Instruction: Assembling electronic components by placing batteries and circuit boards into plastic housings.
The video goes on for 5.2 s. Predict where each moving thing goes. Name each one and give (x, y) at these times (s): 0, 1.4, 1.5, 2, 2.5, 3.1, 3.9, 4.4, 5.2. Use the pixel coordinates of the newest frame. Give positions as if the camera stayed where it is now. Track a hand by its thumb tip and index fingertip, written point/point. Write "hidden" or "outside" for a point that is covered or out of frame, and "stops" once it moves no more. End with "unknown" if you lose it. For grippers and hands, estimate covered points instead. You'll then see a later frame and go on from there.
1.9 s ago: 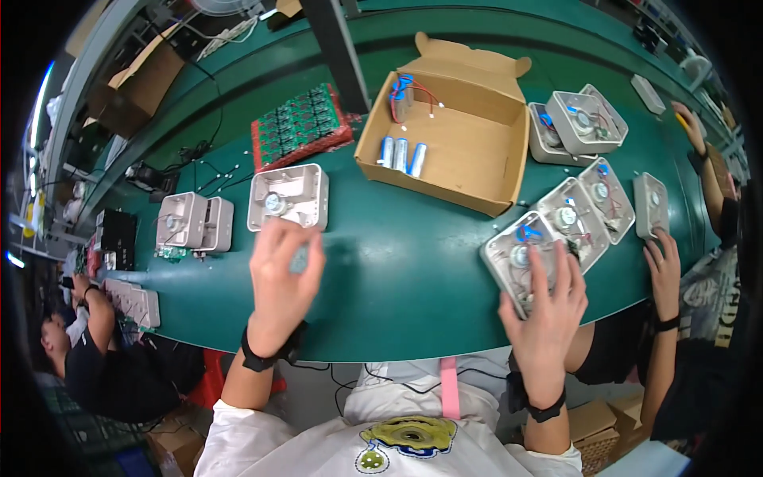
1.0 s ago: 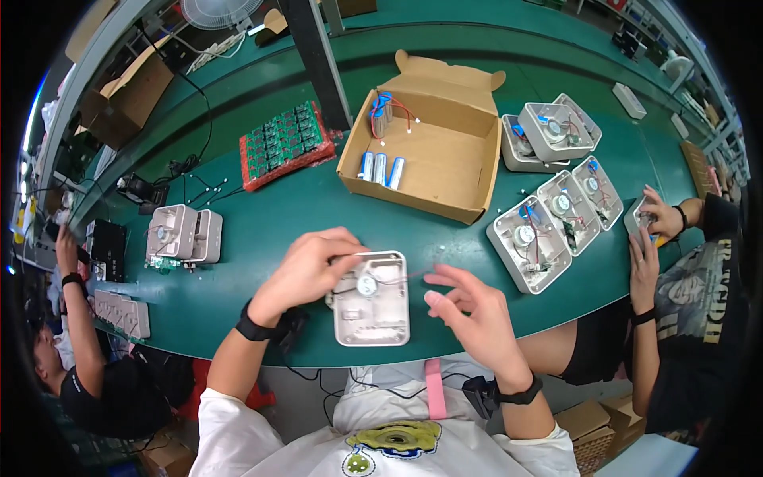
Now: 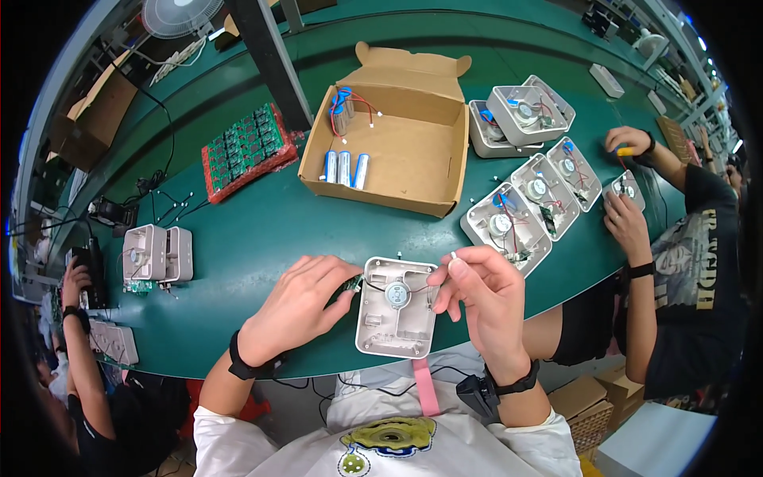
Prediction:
blue battery with red lead: (345, 168) (345, 168) (345, 168) (345, 168) (345, 168) (340, 172) (407, 298) (426, 286) hidden
small green circuit board: (354, 286) (371, 277) (371, 277) (370, 280) (366, 277) (367, 272) (365, 271) (366, 272) (372, 274)
left hand: (348, 297)/(356, 272) (370, 285)/(371, 268) (370, 285)/(371, 268) (366, 286)/(371, 268) (366, 283)/(370, 266) (371, 279)/(373, 263) (371, 278)/(372, 264) (368, 278)/(371, 263) (373, 284)/(371, 270)
right hand: (457, 262)/(444, 258) (388, 276)/(392, 276) (389, 274)/(393, 275) (388, 277)/(389, 276) (406, 249)/(410, 237) (332, 177)/(327, 169) (460, 278)/(445, 244) (462, 258)/(459, 250) (391, 278)/(399, 275)

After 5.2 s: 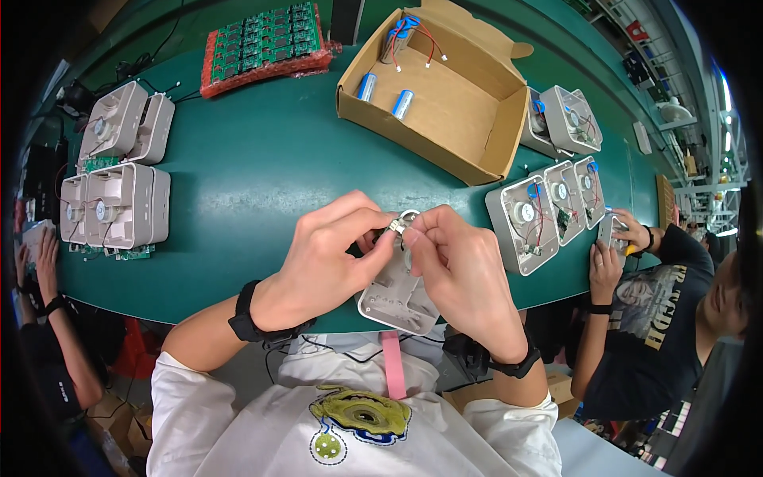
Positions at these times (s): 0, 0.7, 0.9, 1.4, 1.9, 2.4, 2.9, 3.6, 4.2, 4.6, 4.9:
white plastic speaker housing: (399, 280) (399, 280) (399, 280) (399, 280) (419, 275) (417, 272) (473, 238) (507, 231) stops
white plastic speaker housing: (119, 206) (119, 206) (119, 206) (119, 206) (119, 206) (119, 206) (119, 206) (119, 206) (135, 194) (148, 199) (181, 222)
white plastic speaker housing: (161, 207) (161, 207) (161, 207) (161, 207) (161, 207) (161, 207) (161, 207) (161, 207) (158, 214) (168, 226) (198, 251)
stack of two white housings: (75, 209) (75, 209) (75, 209) (75, 209) (75, 209) (75, 209) (75, 209) (97, 203) (89, 203) (97, 204) (117, 219)
pile of three white housings: (125, 126) (125, 126) (125, 126) (125, 126) (125, 126) (125, 126) (125, 126) (125, 126) (125, 127) (140, 125) (171, 134)
small green circuit board: (395, 227) (396, 231) (393, 233) (382, 234) (391, 246) hidden hidden hidden hidden hidden hidden
small green circuit board: hidden hidden hidden hidden hidden hidden hidden (113, 268) (138, 250) (154, 257) (188, 283)
left hand: (389, 237)/(393, 221) (380, 241)/(391, 229) (382, 241)/(392, 228) (386, 245)/(386, 230) (398, 254)/(395, 245) (383, 285)/(382, 280) (284, 245)/(295, 229) (71, 199)/(69, 182) (85, 190)/(94, 159) (90, 188)/(105, 159) (109, 197)/(125, 165)
right hand: (412, 236)/(419, 235) (412, 235)/(416, 231) (421, 235)/(425, 221) (462, 271)/(479, 233) (405, 326)/(439, 250) (349, 330)/(394, 254) (442, 289)/(454, 243) (300, 329)/(252, 246) (164, 246)/(137, 138) (179, 250)/(157, 145) (220, 274)/(201, 164)

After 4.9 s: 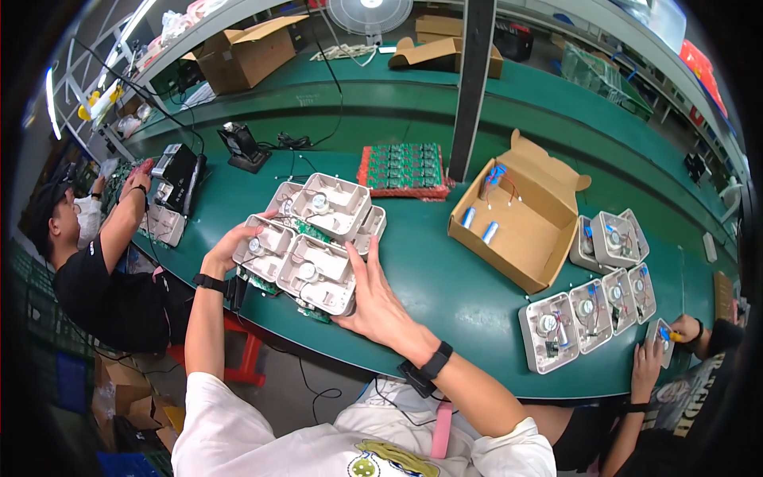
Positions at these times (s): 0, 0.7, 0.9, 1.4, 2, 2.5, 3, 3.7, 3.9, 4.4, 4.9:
white plastic speaker housing: (318, 273) (405, 303) (421, 305) (470, 312) (472, 316) (480, 323) stops
white plastic speaker housing: (322, 298) (403, 325) (418, 328) (459, 332) (455, 332) hidden hidden (455, 320) stops
stack of two white housings: (263, 248) (331, 277) (344, 275) stops
pile of three white housings: (328, 211) (380, 213) stops
small green circuit board: (312, 312) (396, 344) (408, 344) (436, 338) (440, 335) (446, 308) (454, 292) (445, 305) (446, 306) stops
left hand: (262, 230)/(277, 215) (316, 253)/(318, 226) (325, 257)/(324, 227) (328, 260)/(322, 230) (428, 355)/(432, 336) (434, 319)/(451, 299) (443, 300)/(457, 280) (443, 314)/(447, 296) (447, 314)/(448, 296) stops
right hand: (336, 318)/(354, 241) (421, 342)/(445, 266) (433, 345)/(462, 273) (452, 354)/(512, 305) (485, 302)/(492, 292) (510, 298)/(505, 294) (533, 295)/(517, 285) (474, 308)/(473, 303) (466, 307)/(466, 302) stops

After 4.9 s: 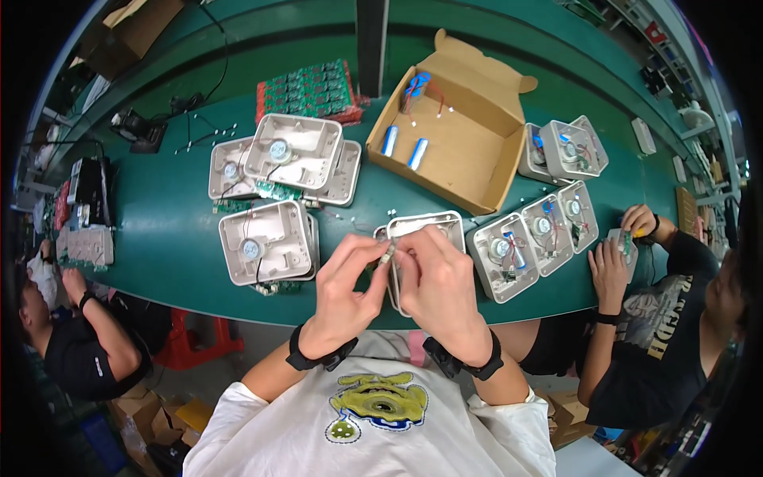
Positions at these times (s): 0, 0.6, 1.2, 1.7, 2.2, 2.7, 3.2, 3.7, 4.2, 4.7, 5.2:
white plastic speaker housing: (424, 253) (424, 253) (424, 253) (424, 253) (424, 253) (424, 253) (424, 253) (424, 253) (425, 260) (422, 264) (619, 282)
blue battery with red lead: (417, 154) (422, 164) (472, 170) (444, 238) (447, 235) (440, 231) (434, 227) (434, 227) (434, 227) (440, 249) hidden
small green circuit board: (386, 253) (374, 245) (368, 238) (373, 236) (374, 235) (382, 241) (389, 243) (388, 247) (388, 252) hidden hidden
left hand: (384, 263)/(386, 242) (374, 250)/(375, 234) (368, 246)/(369, 230) (374, 246)/(372, 228) (376, 243)/(373, 228) (379, 250)/(378, 231) (387, 251)/(387, 236) (387, 255)/(387, 242) (395, 257)/(392, 246) (407, 271)/(405, 263) (419, 316)/(435, 291)
right hand: (403, 253)/(404, 247) (429, 166)/(418, 158) (470, 174)/(467, 146) (449, 227)/(444, 208) (471, 208)/(468, 198) (401, 247)/(400, 239) (405, 244)/(405, 242) (400, 249)/(402, 243) (402, 296)/(453, 227) (398, 290)/(441, 243) (542, 291)/(595, 253)

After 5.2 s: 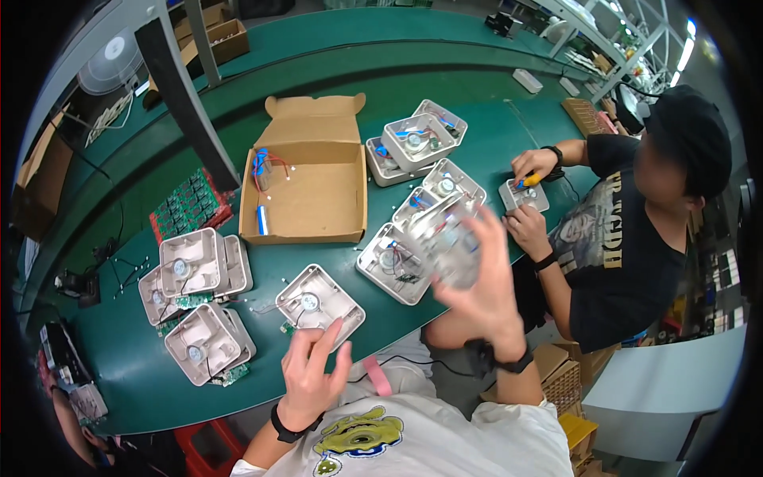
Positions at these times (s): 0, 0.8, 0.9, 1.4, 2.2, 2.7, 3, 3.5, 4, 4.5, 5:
white plastic speaker housing: (448, 243) (479, 160) (504, 202) stops
left hand: (344, 350)/(340, 324) (326, 354)/(320, 338) (320, 350)/(309, 332) (307, 333)/(295, 319) stops
right hand: (441, 276)/(468, 218) (483, 172)/(486, 137) (484, 168)/(486, 132) (278, 309)/(271, 300) (321, 306)/(320, 302) (312, 318)/(313, 312) (312, 319)/(312, 313) unknown

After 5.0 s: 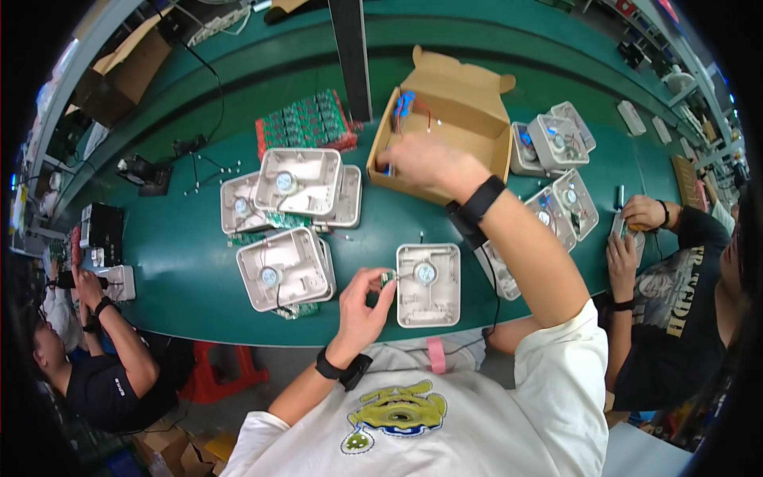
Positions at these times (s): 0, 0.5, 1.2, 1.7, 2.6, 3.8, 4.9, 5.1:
white plastic speaker housing: (428, 285) (428, 285) (428, 285) (428, 285) (428, 285) (428, 285) (429, 268) (428, 273)
blue battery with red lead: (390, 166) (448, 155) (441, 261) (439, 262) hidden (436, 257) (430, 254) (428, 257)
left hand: (391, 286)/(387, 274) (391, 283)/(388, 274) (389, 284)/(388, 271) (387, 280)/(386, 267) (393, 279)/(392, 266) (395, 280)/(393, 267) (391, 268)/(389, 262) (411, 293)/(406, 289)
right hand: (400, 169)/(386, 163) (449, 153)/(452, 152) (449, 258)/(452, 248) (453, 247)/(441, 242) (410, 275)/(413, 270) (410, 276)/(412, 274) (396, 319)/(446, 261) (404, 312)/(446, 262)

